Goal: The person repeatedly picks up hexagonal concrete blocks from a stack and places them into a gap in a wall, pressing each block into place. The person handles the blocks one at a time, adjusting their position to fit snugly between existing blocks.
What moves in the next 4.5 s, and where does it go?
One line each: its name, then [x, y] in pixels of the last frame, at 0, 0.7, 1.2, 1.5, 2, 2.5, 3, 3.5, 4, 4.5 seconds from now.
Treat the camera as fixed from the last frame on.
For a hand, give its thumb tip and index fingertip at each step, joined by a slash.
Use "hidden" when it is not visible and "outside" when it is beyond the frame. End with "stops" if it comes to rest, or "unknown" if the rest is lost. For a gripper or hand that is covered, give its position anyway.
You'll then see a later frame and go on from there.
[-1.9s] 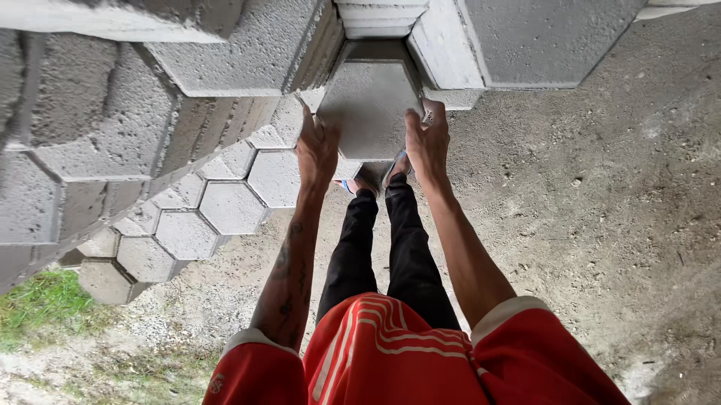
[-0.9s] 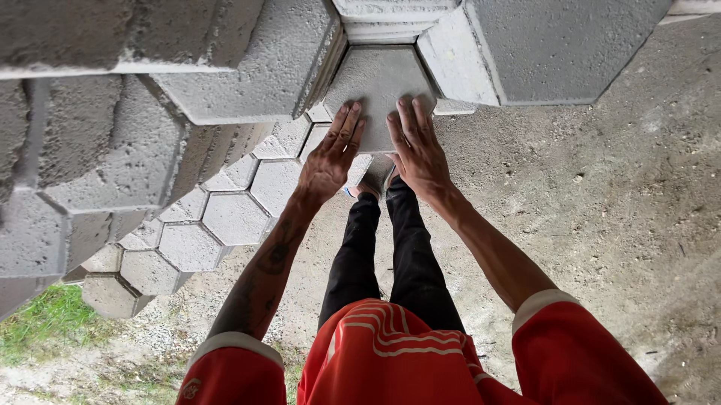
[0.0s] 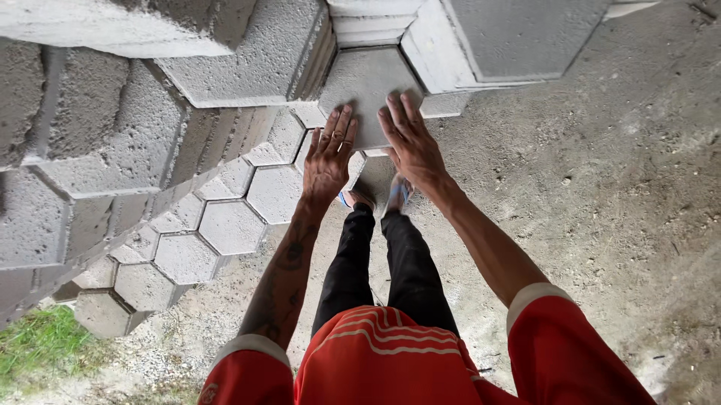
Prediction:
gray hexagonal concrete block: hidden hidden hidden hidden outside outside outside [609, 266] [414, 174] [390, 118]
left hand: [355, 147]/[357, 120] [357, 270]/[349, 264] unknown
right hand: [383, 145]/[378, 111] [402, 255]/[409, 244] [392, 230]/[369, 194] unknown

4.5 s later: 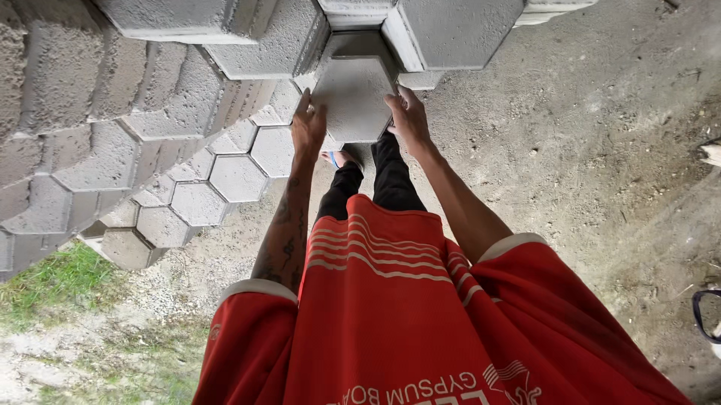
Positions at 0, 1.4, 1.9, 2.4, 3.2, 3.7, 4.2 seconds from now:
gray hexagonal concrete block: [354, 99] [347, 84] [340, 99] stops
gray hexagonal concrete block: [169, 13] [169, 13] [169, 13] [169, 13] [176, 4] [185, 31] [371, 137]
left hand: [328, 108]/[311, 85] [340, 125]/[346, 98] [342, 143]/[338, 111] [230, 115]/[254, 100] [179, 89]/[162, 80] [185, 103]/[178, 85] [311, 175]/[291, 129]
right hand: [384, 94]/[394, 84] [366, 126]/[354, 93] [371, 141]/[369, 108] outside outside outside [456, 132]/[442, 117]

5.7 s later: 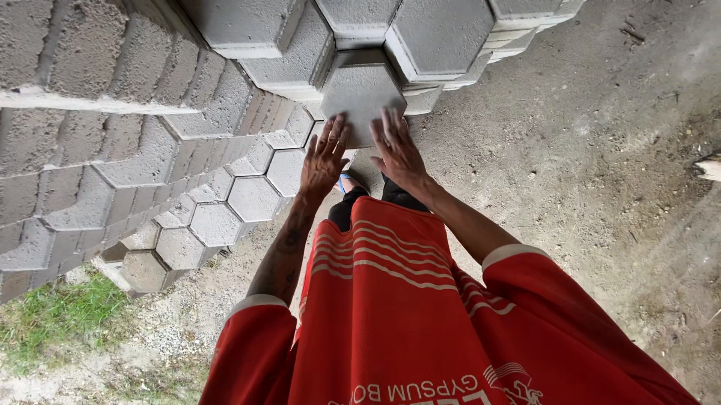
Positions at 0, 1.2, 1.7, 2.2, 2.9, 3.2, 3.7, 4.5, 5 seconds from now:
gray hexagonal concrete block: [363, 105] [353, 83] [348, 83] [348, 83] [348, 83] [348, 83] [348, 83] [348, 83] hidden
gray hexagonal concrete block: [239, 18] [239, 18] [239, 18] [269, 29] [296, 55] [389, 98] [404, 125] [371, 110] [367, 85]
left hand: [346, 159]/[347, 127] [350, 137]/[342, 102] [256, 66]/[243, 60] [248, 82]/[211, 60] [257, 95]/[240, 79] [323, 119]/[331, 104] [363, 131]/[359, 123] [365, 168]/[360, 131] [358, 138]/[353, 101]
right hand: [371, 155]/[369, 121] [368, 124]/[361, 101] outside [288, 65]/[299, 77] [309, 17]/outside [454, 96]/[449, 79] [462, 132]/[458, 120] [379, 169]/[387, 129] [381, 134]/[382, 101]

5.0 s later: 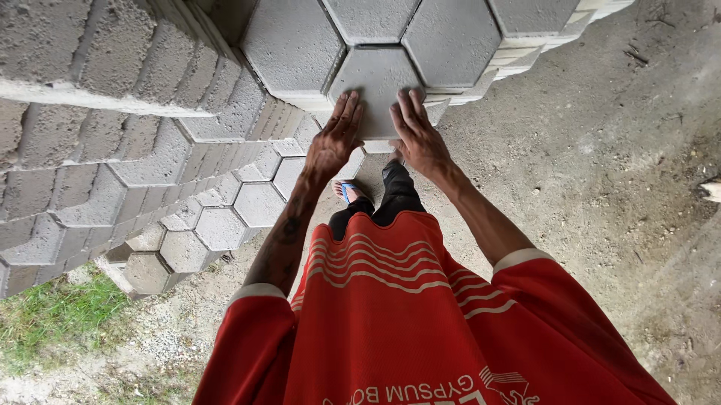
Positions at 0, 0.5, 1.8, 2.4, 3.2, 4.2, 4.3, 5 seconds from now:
gray hexagonal concrete block: [375, 91] [373, 86] [355, 95] stops
gray hexagonal concrete block: hidden hidden outside outside outside outside outside [317, 190]
left hand: [365, 142]/[362, 106] [364, 137]/[359, 101] outside outside outside outside outside [294, 193]/[284, 182]
right hand: [388, 139]/[390, 106] [384, 133]/[387, 101] [61, 142]/[31, 89] outside unknown

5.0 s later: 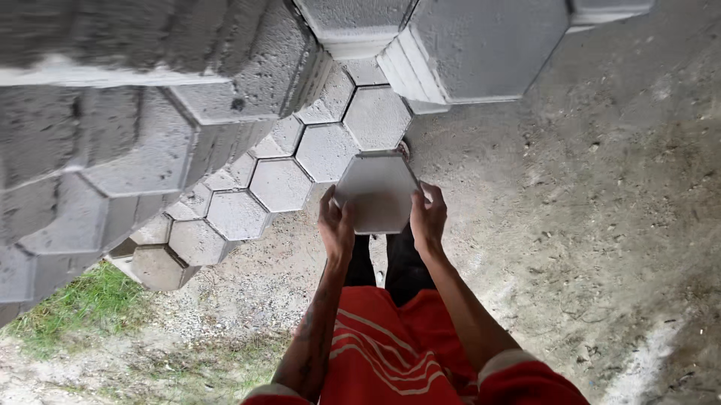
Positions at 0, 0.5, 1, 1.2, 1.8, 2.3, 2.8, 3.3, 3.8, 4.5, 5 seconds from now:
gray hexagonal concrete block: [377, 194] [360, 113] [361, 109] [361, 106] [366, 98] [355, 95] stops
left hand: [351, 204]/[334, 187] [341, 127]/[322, 109] [351, 145]/[360, 129] [348, 133]/[357, 118] [351, 125]/[357, 108] [353, 167]/[349, 142] [280, 226]/[285, 201] unknown
right hand: [414, 192]/[421, 184] [390, 110]/[396, 100] [367, 151]/[360, 129] [371, 133]/[360, 117] [375, 124]/[364, 107] [375, 153]/[373, 130] [341, 209]/[330, 191] unknown

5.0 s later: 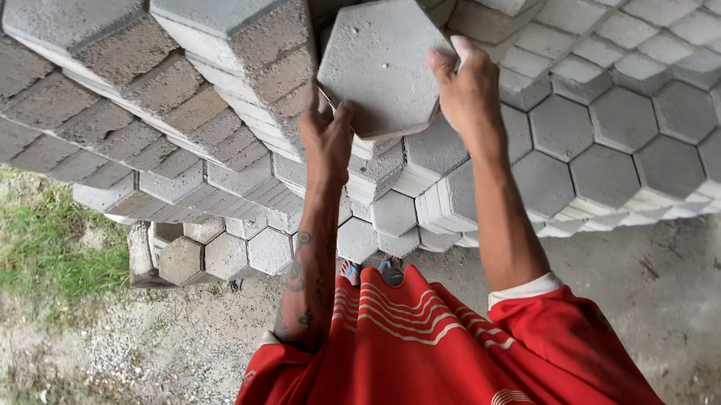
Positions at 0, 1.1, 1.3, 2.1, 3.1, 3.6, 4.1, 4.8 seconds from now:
gray hexagonal concrete block: [381, 69] [419, 262] [396, 246] [396, 228] [399, 212] stops
left hand: [346, 104]/[314, 72] [400, 261]/[393, 236] [384, 247]/[374, 230] [383, 250]/[385, 224] [387, 220]/[394, 209] [385, 231]/[378, 213] [390, 227]/[380, 210] [392, 222]/[380, 211]
right hand: [432, 49]/[458, 37] [445, 266]/[451, 267] [417, 249]/[425, 250] [389, 252]/[404, 230] [397, 239]/[402, 214] [397, 233]/[403, 213] stops

